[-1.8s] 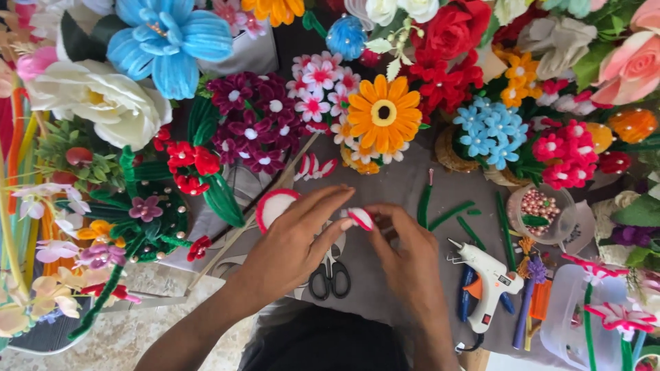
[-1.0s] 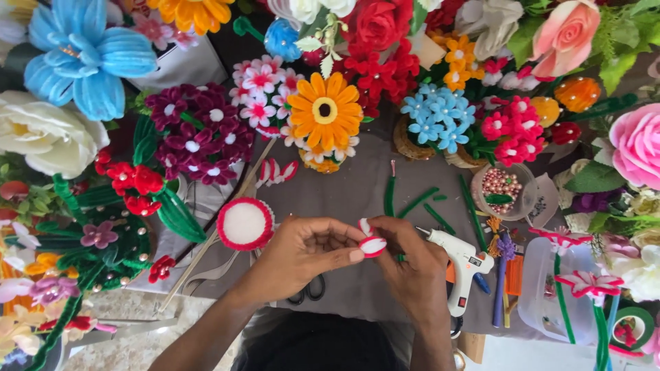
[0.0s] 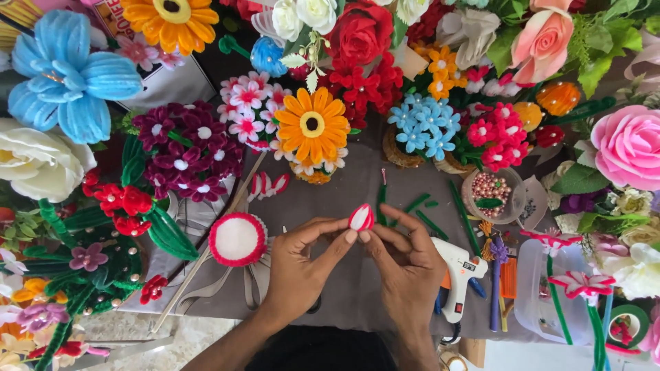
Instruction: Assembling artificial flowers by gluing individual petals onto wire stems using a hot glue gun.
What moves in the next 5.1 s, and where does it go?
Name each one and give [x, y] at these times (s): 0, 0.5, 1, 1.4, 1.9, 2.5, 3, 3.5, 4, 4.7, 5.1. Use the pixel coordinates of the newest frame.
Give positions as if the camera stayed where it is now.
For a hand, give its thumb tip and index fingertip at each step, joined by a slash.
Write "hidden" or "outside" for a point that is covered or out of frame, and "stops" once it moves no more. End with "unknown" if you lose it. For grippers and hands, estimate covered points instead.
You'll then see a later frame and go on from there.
pink-edged white petal cluster: [362, 218] [361, 209] [361, 211] [361, 211] [354, 213] [343, 213] [312, 218] [244, 232] [222, 234] [336, 206] [364, 207]
pink-edged white petal: [279, 183] [279, 183] [279, 183] [279, 183] [279, 183] [279, 183] [279, 183] [279, 183] [288, 183] [380, 212] [385, 213]
left hand: [353, 236]/[355, 222] [355, 226]/[357, 217] [352, 229]/[354, 218] [355, 231]/[358, 217] [352, 234]/[356, 220] [341, 232]/[344, 222] [313, 234]/[315, 224] [246, 249]/[246, 248] [225, 255]/[232, 247] [336, 223]/[335, 219] [366, 225]/[360, 216]
right hand: [368, 235]/[383, 210] [369, 228]/[380, 206] [368, 227]/[382, 208] [368, 228]/[381, 209] [363, 231]/[376, 212] [353, 232]/[367, 209] [325, 233]/[339, 212] [280, 224]/[287, 208] [276, 204]/[278, 201] [379, 228]/[378, 225] [374, 226]/[373, 222]

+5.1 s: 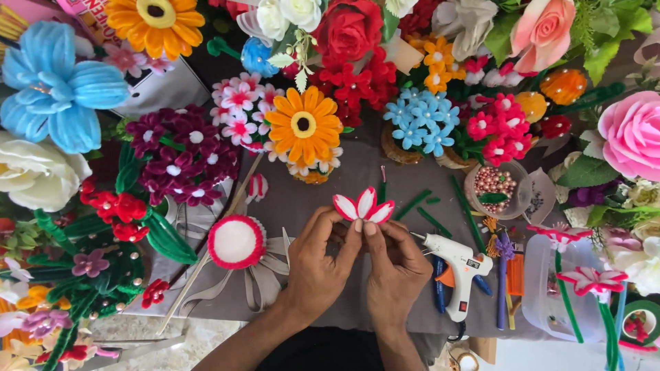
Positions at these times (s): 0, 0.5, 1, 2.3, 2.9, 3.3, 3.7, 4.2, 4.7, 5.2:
left hand: [360, 225]/[354, 217] [359, 228]/[352, 218] [359, 237]/[358, 229] [358, 229]/[362, 224] [360, 216]/[368, 221] [360, 220]/[368, 223] [360, 223]/[367, 226] [356, 217]/[361, 234] [349, 213]/[357, 224] [352, 214]/[361, 225]
right hand: [370, 226]/[368, 222] [370, 225]/[367, 217] [369, 229]/[366, 224] [371, 229]/[367, 223] [373, 224]/[366, 221] [377, 228]/[368, 223] [377, 231]/[366, 224] [371, 234]/[360, 234] [367, 236]/[359, 226] [372, 226]/[360, 227]

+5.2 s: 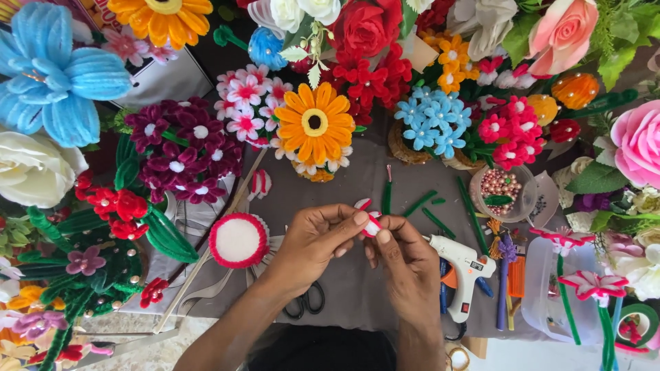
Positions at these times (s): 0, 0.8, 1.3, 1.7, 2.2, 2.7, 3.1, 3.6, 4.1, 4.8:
right hand: [383, 231]/[369, 230] [380, 229]/[366, 237] [383, 225]/[371, 229] [381, 224]/[366, 229] [379, 221]/[374, 218] [382, 221]/[369, 217] [384, 222]/[372, 217] [374, 226]/[369, 221] [379, 224]/[368, 220] [375, 226]/[365, 224]

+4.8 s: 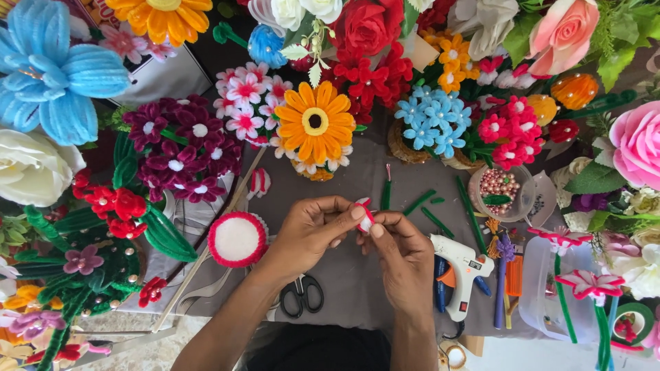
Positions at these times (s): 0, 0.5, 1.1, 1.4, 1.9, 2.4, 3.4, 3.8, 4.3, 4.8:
pink-edged white petal cluster: [364, 216] [366, 218] [358, 218] [351, 207] [347, 211] [349, 211] [354, 216] [353, 217] [387, 215] [425, 209]
pink-edged white petal: [264, 180] [264, 180] [264, 180] hidden hidden hidden [339, 228] [327, 221] [387, 215] [428, 208]
left hand: [360, 212]/[364, 225] [363, 218]/[368, 228] [353, 221]/[359, 229] [291, 196]/[284, 192] [278, 194]/[260, 193] [276, 193]/[263, 188] [347, 246]/[344, 220] [329, 230]/[333, 215] [384, 224]/[385, 225] [416, 211]/[422, 214]
right hand: [376, 225]/[365, 223] [381, 224]/[369, 225] [372, 227]/[359, 231] [352, 220]/[351, 214] [349, 224]/[351, 209] [348, 227]/[349, 213] [352, 230]/[349, 228] [356, 226]/[353, 227] [417, 221]/[400, 207] [436, 223]/[427, 221]

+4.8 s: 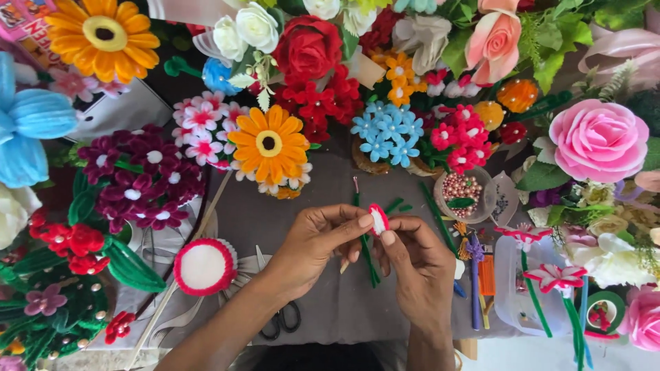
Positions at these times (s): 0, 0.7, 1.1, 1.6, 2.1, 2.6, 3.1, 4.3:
pink-edged white petal cluster: [377, 220] [370, 224] [373, 224] [368, 230] [366, 238] [363, 230] [363, 236] [362, 245]
pink-edged white petal: [377, 218] [369, 222] [371, 222] [366, 229] [364, 237] [362, 229] [362, 235] [359, 245]
left hand: [369, 222]/[377, 225] [363, 223]/[375, 230] [365, 225]/[375, 229] [356, 223]/[369, 238] [360, 228]/[363, 245] [351, 217]/[367, 234] [356, 225]/[362, 240] [359, 233]/[359, 248]
right hand: [388, 232]/[382, 230] [384, 230]/[375, 230] [388, 229]/[376, 233] [382, 234]/[372, 235] [377, 236]/[364, 247] [378, 235]/[362, 233] [366, 240]/[356, 238] [363, 251]/[355, 250]

